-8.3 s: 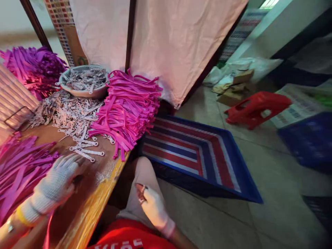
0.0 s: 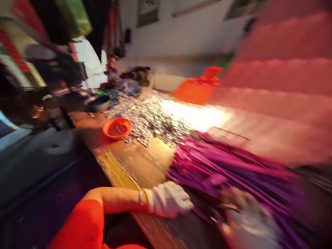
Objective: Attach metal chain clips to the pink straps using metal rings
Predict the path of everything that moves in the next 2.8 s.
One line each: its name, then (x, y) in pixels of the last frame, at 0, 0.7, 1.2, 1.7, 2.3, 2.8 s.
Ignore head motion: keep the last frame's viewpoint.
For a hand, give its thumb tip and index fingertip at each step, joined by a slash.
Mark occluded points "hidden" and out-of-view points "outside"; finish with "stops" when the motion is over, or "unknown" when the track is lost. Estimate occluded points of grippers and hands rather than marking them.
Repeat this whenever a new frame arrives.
bunch of pink straps: (223, 176) (223, 176) (223, 176) (236, 194) (229, 194) hidden
left hand: (167, 201)/(170, 196) (191, 205)/(215, 207) (205, 203)/(229, 203) (219, 208)/(256, 208) (236, 191)/(246, 191) unknown

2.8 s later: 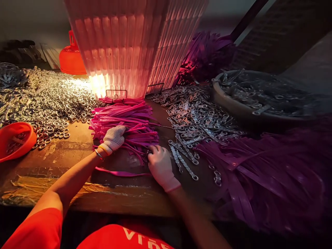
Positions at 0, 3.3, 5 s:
right hand: (152, 157)/(148, 158) (171, 151)/(167, 148) (147, 142)/(143, 139)

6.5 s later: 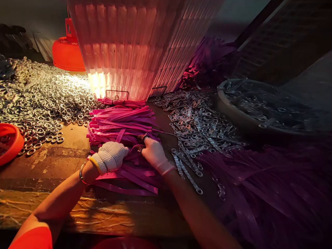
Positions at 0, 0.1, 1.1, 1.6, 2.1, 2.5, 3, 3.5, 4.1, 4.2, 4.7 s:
bunch of pink straps: (127, 165) (128, 164) (127, 152) (129, 150) (138, 155) (135, 159) (124, 164) (124, 137) stops
bunch of metal chain clips: (186, 168) (186, 168) (186, 168) (186, 168) (186, 168) (186, 168) (188, 161) (193, 145) hidden hidden hidden
left hand: (122, 155)/(126, 153) (121, 154)/(124, 153) (131, 172)/(131, 172) (133, 166)/(134, 164) (146, 155)/(148, 157) (142, 165)/(143, 163) (122, 188)/(140, 172) (121, 141)/(131, 131) (124, 146)/(132, 131) (124, 146)/(132, 131) (121, 145)/(132, 129)
right hand: (139, 146)/(138, 137) (139, 147)/(136, 138) (144, 138)/(141, 135) (152, 121)/(150, 125) (147, 168)/(143, 164) (145, 204)/(137, 193) (186, 181)/(185, 172) (198, 165)/(190, 165) (165, 105)/(166, 100) (165, 102)/(166, 97) (170, 112)/(172, 108)

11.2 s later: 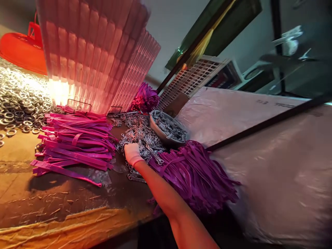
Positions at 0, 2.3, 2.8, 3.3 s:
handful of metal rings: hidden (7, 147) (30, 161) (53, 175)
right hand: (123, 152)/(126, 149) (76, 173)/(66, 168) (70, 177)/(65, 170) (74, 160)/(68, 153)

